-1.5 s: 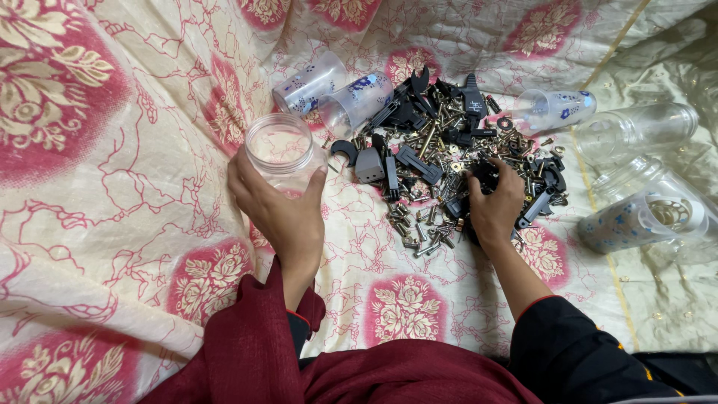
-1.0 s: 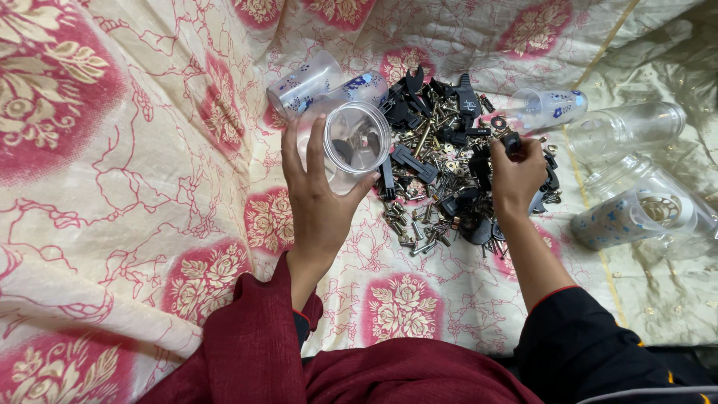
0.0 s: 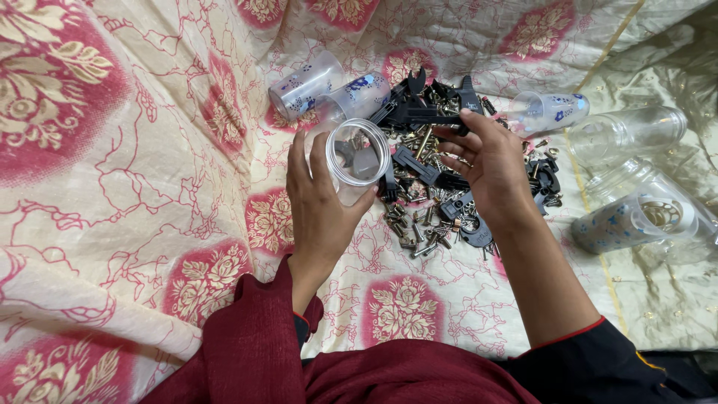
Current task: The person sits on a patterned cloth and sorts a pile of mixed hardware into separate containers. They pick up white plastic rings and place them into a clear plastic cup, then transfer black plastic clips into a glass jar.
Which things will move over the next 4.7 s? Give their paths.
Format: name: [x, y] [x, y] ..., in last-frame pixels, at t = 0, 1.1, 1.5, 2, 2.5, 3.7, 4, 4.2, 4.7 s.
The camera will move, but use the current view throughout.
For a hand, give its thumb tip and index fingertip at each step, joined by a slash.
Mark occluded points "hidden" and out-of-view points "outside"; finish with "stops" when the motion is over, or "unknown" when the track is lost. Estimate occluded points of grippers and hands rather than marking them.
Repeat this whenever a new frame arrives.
ridged black plastic clip: [452, 182] [452, 182] [459, 182] [460, 183] [475, 162] [367, 149] [361, 156] [358, 157] hidden
right hand: [468, 114]/[459, 121] [443, 139]/[448, 130] [472, 191]/[473, 178] [474, 193]/[478, 178] [481, 151]/[494, 153] [362, 155]/[366, 140] [349, 172]/[347, 154] [349, 173]/[344, 151] [444, 123]/[440, 116]

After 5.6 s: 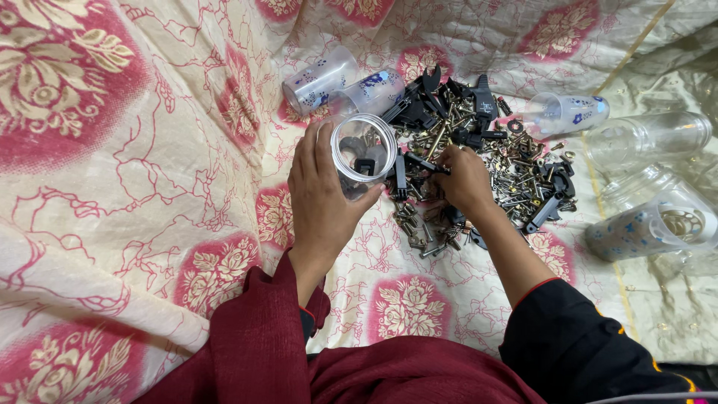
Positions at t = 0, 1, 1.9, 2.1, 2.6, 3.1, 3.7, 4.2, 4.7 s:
slim dark plastic clip: [401, 176] [401, 176] [405, 164] [421, 134] [374, 146] hidden hidden hidden hidden
wide black plastic clip: [467, 139] [467, 139] [467, 139] hidden hidden hidden [467, 139] [488, 138] [406, 127]
right hand: [436, 178]/[442, 160] [395, 126]/[395, 122] [410, 178]/[416, 162] [442, 141]/[437, 144] [396, 122]/[396, 134] [374, 138]/[392, 129] [465, 159]/[472, 122] [480, 148]/[489, 137] [420, 130]/[409, 112]

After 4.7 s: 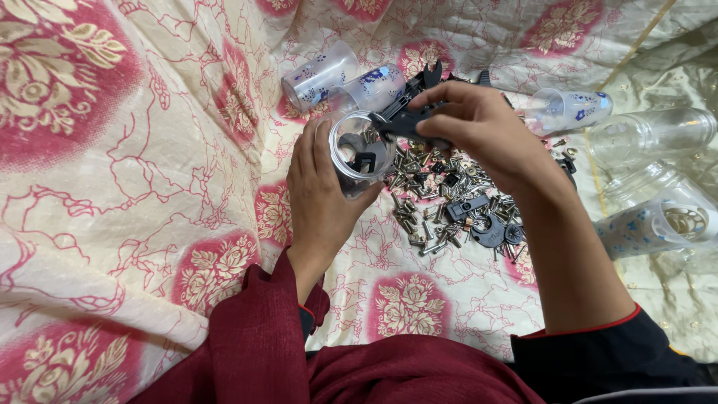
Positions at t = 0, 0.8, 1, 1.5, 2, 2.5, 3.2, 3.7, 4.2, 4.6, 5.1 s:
wide black plastic clip: [408, 125] [359, 147] hidden hidden hidden hidden hidden hidden hidden hidden hidden
flat dark plastic latch clip: [467, 206] [467, 206] [467, 206] [467, 206] [456, 208] [459, 196] [459, 127] [375, 159] hidden hidden hidden
short black plastic clip: [497, 136] [497, 136] [497, 136] [497, 136] [497, 136] [497, 136] [497, 136] [497, 136] [497, 136] [494, 147] [492, 151]
left hand: [379, 184]/[324, 122] [378, 184]/[326, 120] [377, 185]/[322, 122] [377, 184]/[324, 121] [379, 181]/[326, 120] [377, 183]/[326, 123] [381, 187]/[328, 124] [378, 199]/[328, 133] stops
right hand: [423, 128]/[412, 109] [358, 137]/[373, 115] [386, 122]/[393, 108] [450, 172]/[449, 157] [459, 223]/[459, 195] [454, 205]/[462, 191] [463, 115]/[469, 96] [376, 151]/[376, 126] [370, 154]/[369, 140] [477, 143]/[470, 130] [493, 165]/[497, 149]

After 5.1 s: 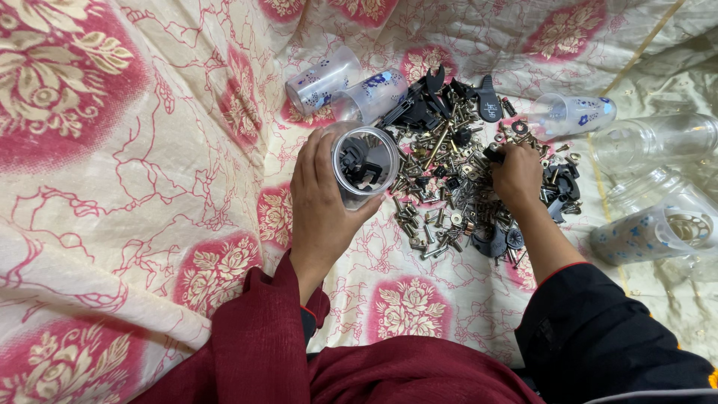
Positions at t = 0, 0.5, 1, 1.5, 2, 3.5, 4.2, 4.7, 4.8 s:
clear wide-mouth jar: [362, 165] [363, 165] [363, 165] [364, 166] [364, 165] [344, 159] stops
short black plastic clip: [495, 154] [463, 129] [389, 141] hidden hidden hidden hidden hidden hidden
long grey-black plastic bar clip: [554, 210] [554, 210] [554, 210] [554, 210] [540, 220] hidden [484, 220] stops
black plastic lever clip: hidden hidden hidden hidden [439, 104] [424, 96] [413, 97] [348, 137] [348, 142]
left hand: [383, 198]/[329, 132] [384, 197]/[329, 131] [383, 198]/[330, 131] [383, 198]/[330, 131] [385, 197]/[331, 131] [367, 191]/[305, 128] [371, 194]/[309, 130] stops
right hand: [496, 167]/[499, 151] [475, 129]/[468, 119] [403, 129]/[408, 126] [429, 135]/[426, 130] [544, 205]/[578, 190] [430, 107]/[416, 90] [440, 93]/[426, 97] [391, 144]/[384, 134] [386, 147]/[387, 143]

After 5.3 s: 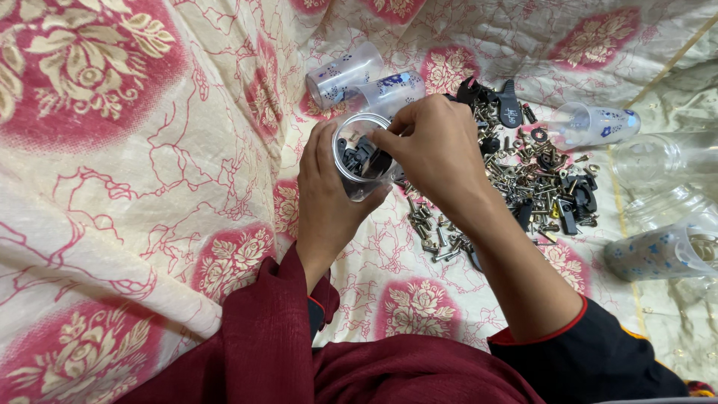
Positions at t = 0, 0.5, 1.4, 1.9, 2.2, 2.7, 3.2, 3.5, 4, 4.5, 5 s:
long flat black plastic clip: hidden hidden [419, 122] [428, 88] [368, 133] [352, 141] hidden hidden hidden hidden hidden
black plastic piece with white lettering: [508, 107] [508, 107] [508, 107] [508, 107] [508, 107] [508, 107] [508, 107] [508, 107] [508, 107] [502, 93] [509, 105]
right hand: [372, 135]/[393, 133] [373, 130]/[376, 135] [433, 129]/[438, 117] [466, 84]/[465, 86] [389, 127]/[395, 119] [363, 148]/[365, 124] [388, 137]/[385, 130] [473, 110]/[473, 97] [519, 120]/[525, 107] [507, 129]/[508, 104] [478, 109]/[482, 76]

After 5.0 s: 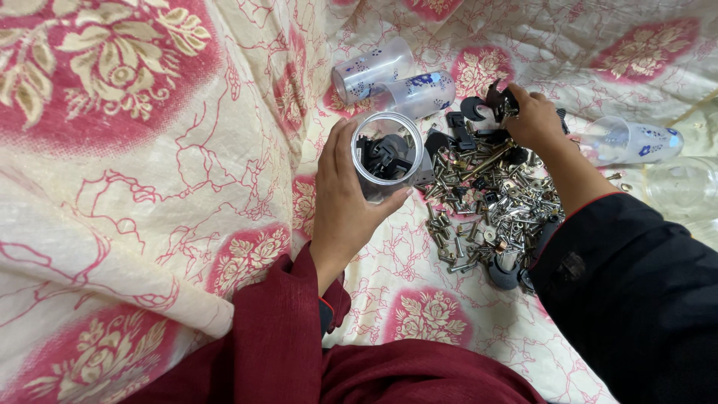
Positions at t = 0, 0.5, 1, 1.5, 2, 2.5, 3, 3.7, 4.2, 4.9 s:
clear wide-mouth jar: [385, 155] [386, 154] [386, 156] [387, 159] [388, 161] [386, 160] [371, 151] [375, 153] [381, 155] [393, 164]
long grey-black plastic bar clip: [545, 238] [545, 238] [545, 238] [545, 238] [545, 238] [545, 238] [545, 238] [545, 238] [542, 246] [479, 165]
chunky black plastic clip: [461, 130] [461, 130] [461, 130] [475, 113] [411, 155] [388, 167] hidden hidden hidden hidden
grey plastic block: [424, 171] [424, 171] [424, 171] [424, 171] [424, 171] [424, 171] [424, 171] [419, 177] [436, 193] [436, 193]
black angular plastic bracket: [499, 100] [515, 103] [515, 103] [515, 103] [515, 103] [515, 103] [515, 103] [515, 103] [515, 103] hidden
left hand: [407, 193]/[351, 120] [409, 191]/[350, 119] [408, 192]/[351, 121] [410, 195]/[354, 123] [412, 196]/[354, 126] [410, 197]/[361, 127] [401, 183]/[333, 122] [404, 186]/[333, 124] [407, 189]/[341, 124] [414, 202]/[360, 129]
right hand: [508, 120]/[516, 85] [480, 115]/[480, 82] [478, 116]/[478, 94] [475, 127]/[483, 119] [426, 157]/[430, 143] [391, 155]/[390, 156] [444, 140]/[440, 132] [402, 177]/[402, 148] [540, 218]/[563, 202] [456, 132]/[462, 111]

